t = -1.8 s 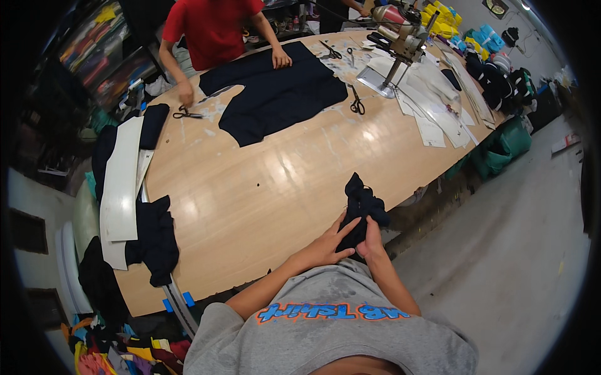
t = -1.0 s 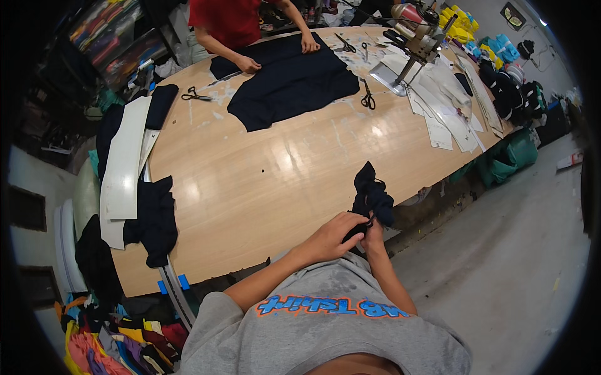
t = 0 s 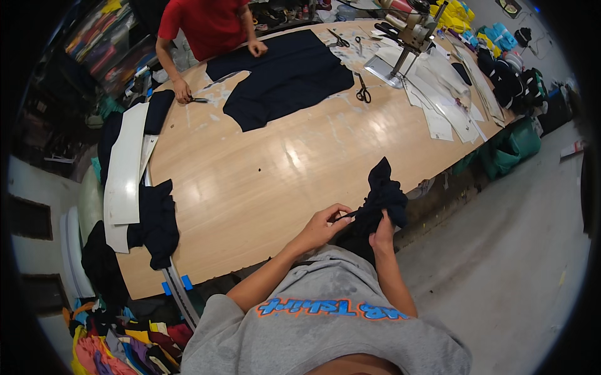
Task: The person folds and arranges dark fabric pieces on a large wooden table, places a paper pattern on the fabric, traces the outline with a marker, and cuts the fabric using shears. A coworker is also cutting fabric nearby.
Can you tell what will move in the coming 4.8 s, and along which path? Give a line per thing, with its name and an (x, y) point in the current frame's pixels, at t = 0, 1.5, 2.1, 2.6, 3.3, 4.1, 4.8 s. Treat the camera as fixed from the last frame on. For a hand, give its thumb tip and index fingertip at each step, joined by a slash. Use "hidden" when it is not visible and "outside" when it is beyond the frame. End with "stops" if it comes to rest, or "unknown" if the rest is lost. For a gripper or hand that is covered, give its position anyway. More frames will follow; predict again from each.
bunch of dark navy fabric scraps: (381, 199) (474, 210) (502, 205) (509, 167) (511, 145) hidden hidden
left hand: (349, 220)/(351, 213) (470, 198)/(475, 210) (503, 188)/(505, 201) (504, 155)/(503, 165) (509, 135)/(505, 135) (471, 164)/(466, 165) (489, 150)/(485, 151)
right hand: (382, 204)/(377, 198) (472, 218)/(480, 202) (495, 209)/(502, 205) (509, 170)/(515, 163) (513, 147)/(508, 142) (471, 185)/(469, 188) (493, 193)/(490, 194)

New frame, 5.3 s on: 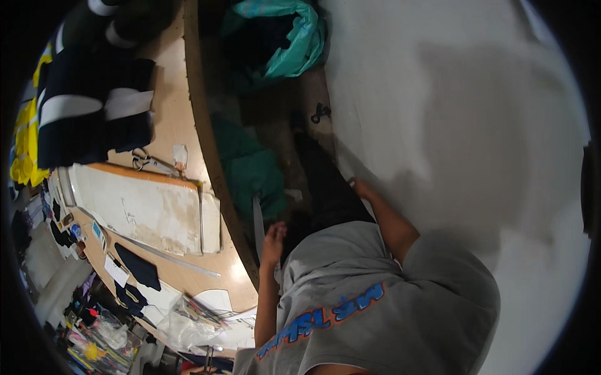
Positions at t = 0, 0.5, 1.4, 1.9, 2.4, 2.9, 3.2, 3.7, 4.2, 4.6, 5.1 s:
open green woven sack: (274, 41) (274, 41) (289, 51) (287, 42) (289, 62) (288, 30) (291, 26) (293, 31) (283, 30) stops
left hand: (281, 227)/(283, 224) (252, 128)/(257, 127) (251, 64)/(251, 69) (264, 47)/(263, 42) (239, 57)/(227, 65) (241, 23)/(237, 35) (246, 22)/(238, 39) (247, 34)/(243, 30) (243, 76)/(243, 71) (236, 139)/(243, 136) (227, 263)/(220, 257)
right hand: (346, 190)/(348, 183) (313, 103)/(309, 104) (286, 7)/(286, 1) outside (310, 40)/(331, 53) (332, 12)/(329, 13) (342, 4)/(339, 5) (350, 22)/(348, 30) (305, 108)/(304, 108) (339, 125)/(337, 122) (326, 153)/(325, 154)

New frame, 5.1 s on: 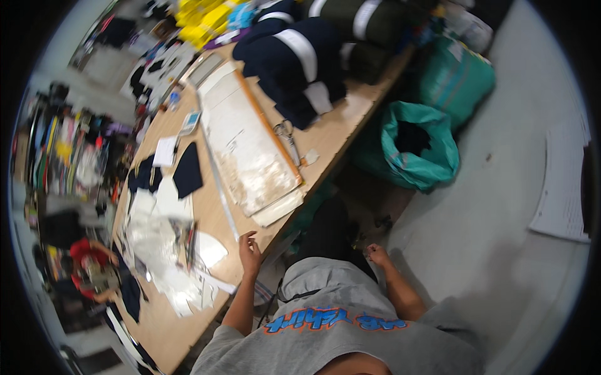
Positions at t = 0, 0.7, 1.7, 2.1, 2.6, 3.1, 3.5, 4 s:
left hand: (253, 241)/(255, 233) (249, 293)/(245, 284) (249, 320)/(251, 315) (260, 321)/(262, 318) (234, 329)/(238, 327) (219, 351)/(222, 348) (239, 355)/(242, 352) (185, 353)/(186, 351)
right hand: (368, 247)/(367, 248) (360, 230)/(355, 230) (294, 263)/(293, 264) (282, 283)/(284, 282) (285, 290)/(289, 286) (221, 322)/(226, 320) (208, 324)/(211, 320) (208, 322)/(215, 322)

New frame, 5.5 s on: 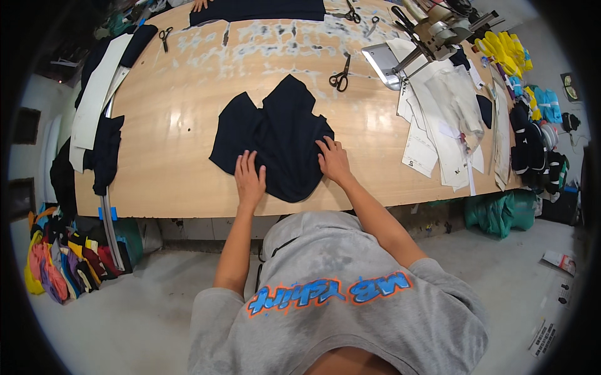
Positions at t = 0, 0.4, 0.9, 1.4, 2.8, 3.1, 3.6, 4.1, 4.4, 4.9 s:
dark navy fabric panel: (277, 139) (281, 146) (286, 151) (294, 154) (259, 126) (259, 149) (259, 154) (254, 158) (253, 157) (255, 162)
left hand: (262, 167)/(256, 153) (240, 196)/(225, 186) (231, 210)/(227, 205) (212, 209)/(205, 209) (178, 179)/(177, 179) (189, 193)/(187, 192) (185, 209)/(183, 208) (202, 212)/(191, 205) (308, 203)/(299, 178) (295, 209)/(298, 195)
right hand: (321, 156)/(319, 140) (359, 175)/(361, 163) (365, 172)/(379, 162) (381, 170)/(380, 165) (351, 174)/(349, 172) (346, 195)/(345, 190) (356, 197)/(352, 195) (355, 190)/(351, 190) (342, 180)/(338, 180) (357, 184)/(353, 187)

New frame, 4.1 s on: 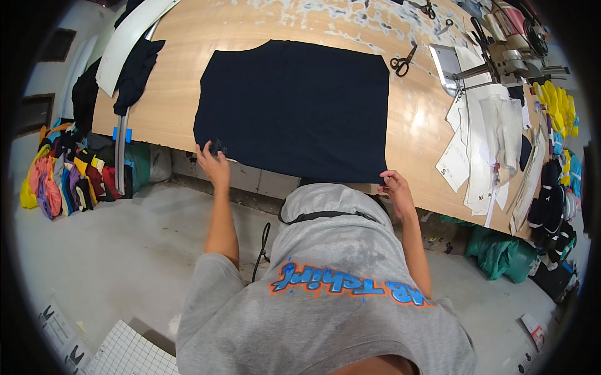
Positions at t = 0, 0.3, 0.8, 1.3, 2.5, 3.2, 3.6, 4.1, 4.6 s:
dark navy fabric panel: (294, 111) (293, 109) (292, 113) (300, 113) (287, 120) (285, 124) (295, 149) (314, 186) (333, 58)
left hand: (222, 150)/(213, 140) (336, 174)/(335, 145) (319, 175)/(326, 162) (258, 173)/(248, 170) (244, 177)/(250, 177) (227, 183)/(235, 181) (217, 193)/(221, 190) (224, 184)/(228, 169) (197, 23)/(201, 11)
right hand: (385, 177)/(381, 176) (377, 162)/(373, 161) (388, 172)/(383, 173) (394, 182)/(388, 179) (314, 74)/(313, 62) (328, 60)/(333, 58) (419, 134)/(425, 129) (417, 198)/(425, 187) (460, 82)/(460, 70)

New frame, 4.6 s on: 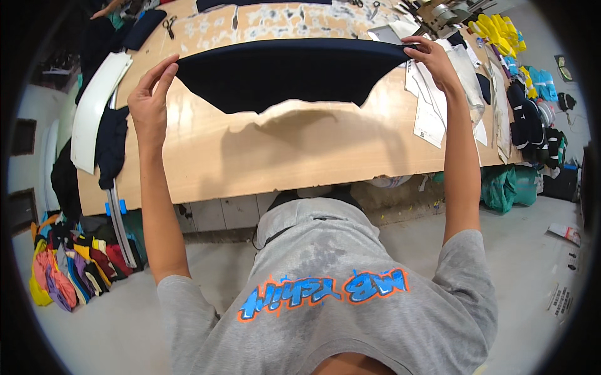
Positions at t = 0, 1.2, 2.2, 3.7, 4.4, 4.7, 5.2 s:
dark navy fabric panel: (293, 73) (287, 112) (290, 118) (287, 114) stops
white paper sleeve pattern marked S: (430, 124) (430, 124) (430, 124) (423, 125) (400, 149) (405, 146) (434, 116)
left hand: (175, 71)/(174, 59) (227, 163)/(224, 159) (269, 171)/(263, 176) (306, 212)/(304, 216) (332, 197)/(329, 197) (325, 200)/(324, 199) (324, 177)/(338, 174)
right hand: (405, 52)/(402, 43) (361, 138)/(366, 128) (343, 167)/(347, 168) (396, 140)/(406, 128) (400, 165)/(418, 151) (409, 160)/(422, 154) (433, 134)/(425, 110)

